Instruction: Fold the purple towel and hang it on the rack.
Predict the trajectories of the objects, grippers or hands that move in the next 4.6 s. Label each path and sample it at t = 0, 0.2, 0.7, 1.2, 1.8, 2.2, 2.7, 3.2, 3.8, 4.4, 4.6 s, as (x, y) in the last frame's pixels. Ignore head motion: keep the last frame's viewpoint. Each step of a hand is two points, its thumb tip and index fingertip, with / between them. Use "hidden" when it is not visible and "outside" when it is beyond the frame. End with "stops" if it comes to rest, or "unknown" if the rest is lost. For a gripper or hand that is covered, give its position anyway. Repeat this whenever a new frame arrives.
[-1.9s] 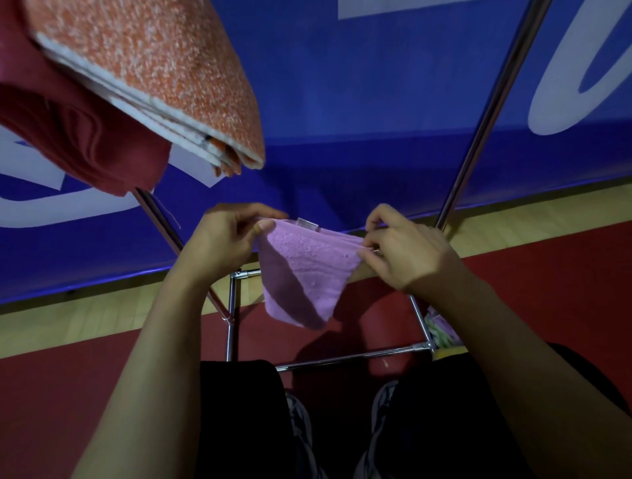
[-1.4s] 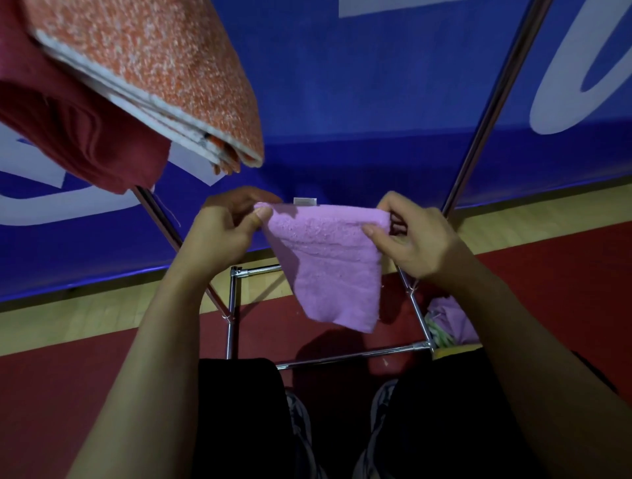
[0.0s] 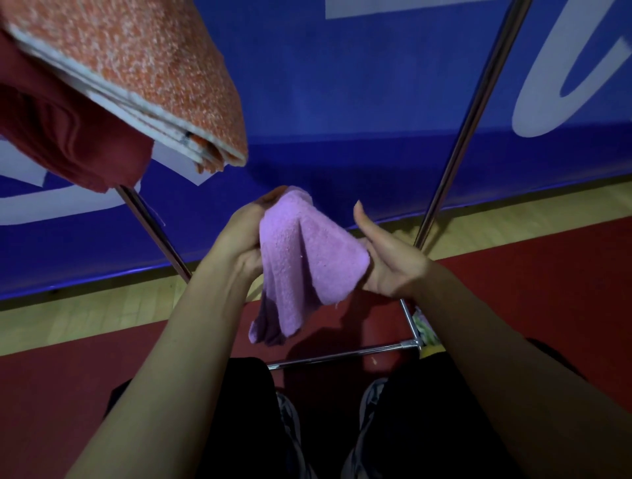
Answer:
purple towel: (304, 259) (301, 246) (305, 253) (332, 250) (360, 238) (377, 226) (379, 213) (380, 214) (383, 212) (386, 217) (376, 234)
left hand: (298, 201)/(301, 197) (285, 206)/(287, 209) (258, 212)/(263, 207) (259, 218)/(266, 203) (327, 191)/(313, 214) (344, 250)/(341, 238) (306, 196)/(305, 206) (324, 215)/(324, 209) (319, 210)/(335, 211) (339, 241)/(326, 254) (319, 198)/(360, 241)
right hand: (346, 207)/(317, 249) (358, 208)/(362, 199) (339, 214)/(328, 227) (350, 206)/(337, 192) (386, 184)/(365, 175) (412, 170)/(402, 171) (412, 186)/(420, 188) (411, 186)/(418, 189) (415, 187)/(423, 185) (409, 192)/(401, 190) (396, 196)/(375, 191)

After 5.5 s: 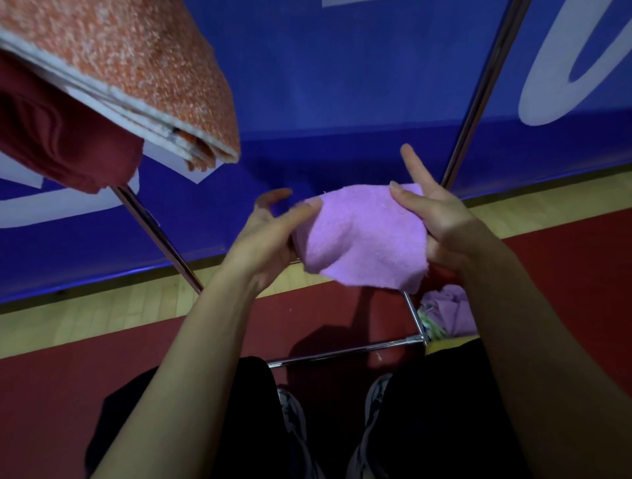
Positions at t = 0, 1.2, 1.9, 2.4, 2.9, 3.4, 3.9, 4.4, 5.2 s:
purple towel: (365, 235) (342, 253) (332, 250) (327, 246) (316, 251) (329, 266) (352, 273) (333, 264) (270, 13)
left hand: (316, 206)/(301, 199) (312, 256)/(292, 249) (321, 218)/(332, 217) (313, 215)/(331, 196) (308, 211)/(327, 200) (322, 222)/(333, 230) (349, 213)/(355, 233) (342, 136)/(363, 119) outside
right hand: (382, 189)/(390, 147) (355, 213)/(359, 216) (358, 257)/(364, 243) (366, 249)/(358, 219) (350, 261)/(358, 253) (384, 237)/(389, 243) (396, 204)/(393, 197) (320, 107)/(330, 141) outside

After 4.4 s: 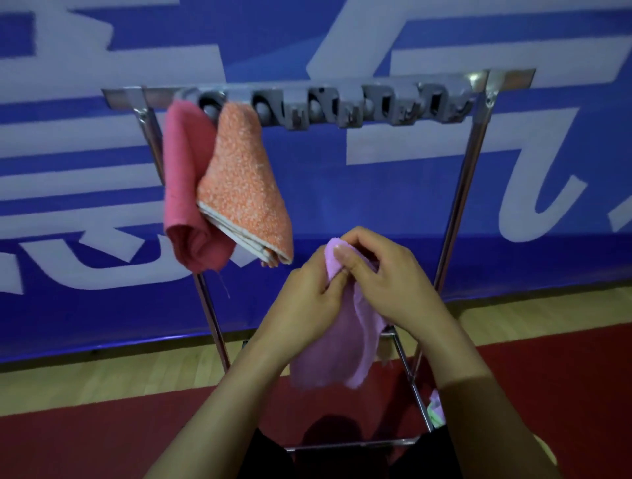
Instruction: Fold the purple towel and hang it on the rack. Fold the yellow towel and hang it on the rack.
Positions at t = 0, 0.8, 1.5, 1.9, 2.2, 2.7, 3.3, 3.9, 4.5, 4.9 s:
purple towel: (341, 331) (316, 195) (316, 196) (313, 202) (312, 202) (312, 202) (303, 168) (306, 201) stops
left hand: (348, 260)/(359, 252) (286, 101)/(282, 111) (280, 112)/(274, 106) (308, 116)/(295, 124) (314, 142)/(290, 126) (308, 153)/(306, 161) (320, 187)/(310, 191) (334, 284)/(326, 281) (408, 359)/(411, 363) (424, 401)/(428, 406)
right hand: (337, 249)/(341, 263) (311, 91)/(304, 107) (303, 104)/(305, 120) (298, 133)/(301, 120) (312, 142)/(303, 133) (317, 198)/(308, 198) (324, 230)/(317, 233) (342, 279)/(332, 287) (418, 352)/(422, 366) (441, 426)/(449, 418)

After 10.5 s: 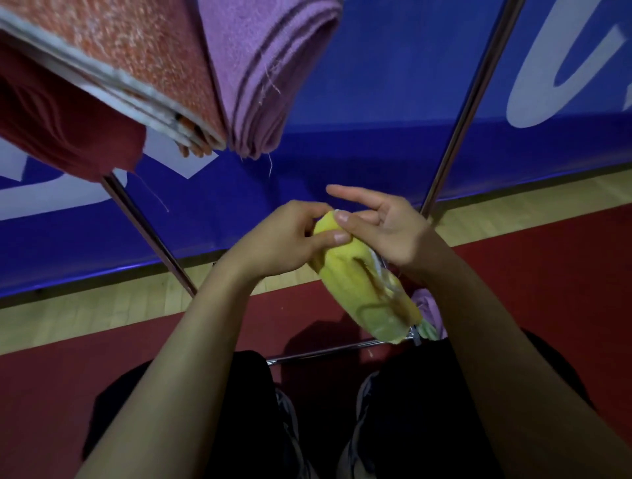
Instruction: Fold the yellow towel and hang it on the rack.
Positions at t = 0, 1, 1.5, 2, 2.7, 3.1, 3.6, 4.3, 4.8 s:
yellow towel with white trim: (363, 281) (320, 239) (265, 319) (251, 305) (275, 291) (289, 282) (290, 286) (300, 290) (312, 266)
left hand: (347, 235)/(342, 237) (285, 174)/(287, 191) (275, 173)/(273, 204) (257, 178)/(268, 215) (308, 229)/(306, 238) (309, 215)/(298, 229) (319, 231)/(314, 243) (332, 244)/(332, 250) (283, 262)/(294, 252)
right hand: (338, 215)/(329, 189) (357, 276)/(363, 278) unknown

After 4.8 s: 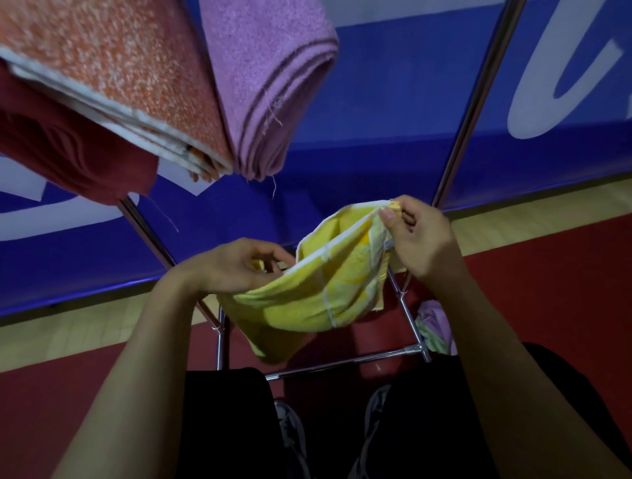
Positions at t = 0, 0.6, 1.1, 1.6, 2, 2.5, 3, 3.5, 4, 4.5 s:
yellow towel with white trim: (316, 281) (362, 286) (366, 272) (363, 271) (367, 261) (364, 284) (340, 276) (347, 265) (327, 250) (343, 259)
left hand: (287, 277)/(298, 268) (243, 307)/(261, 300) (270, 278)/(292, 278) (261, 256)/(282, 252) (257, 252)/(267, 264) (273, 236)/(277, 260) (281, 247)/(283, 251) (250, 223)/(254, 226) (241, 210)/(249, 213) (241, 219)/(247, 217)
right hand: (382, 205)/(382, 222) (444, 188)/(437, 201) (477, 185)/(467, 196) (470, 189)/(460, 198) (466, 193)/(458, 204) (467, 193)/(445, 207) (417, 208)/(397, 234) (429, 215)/(420, 210) (426, 210)/(417, 212) (432, 217)/(425, 217)

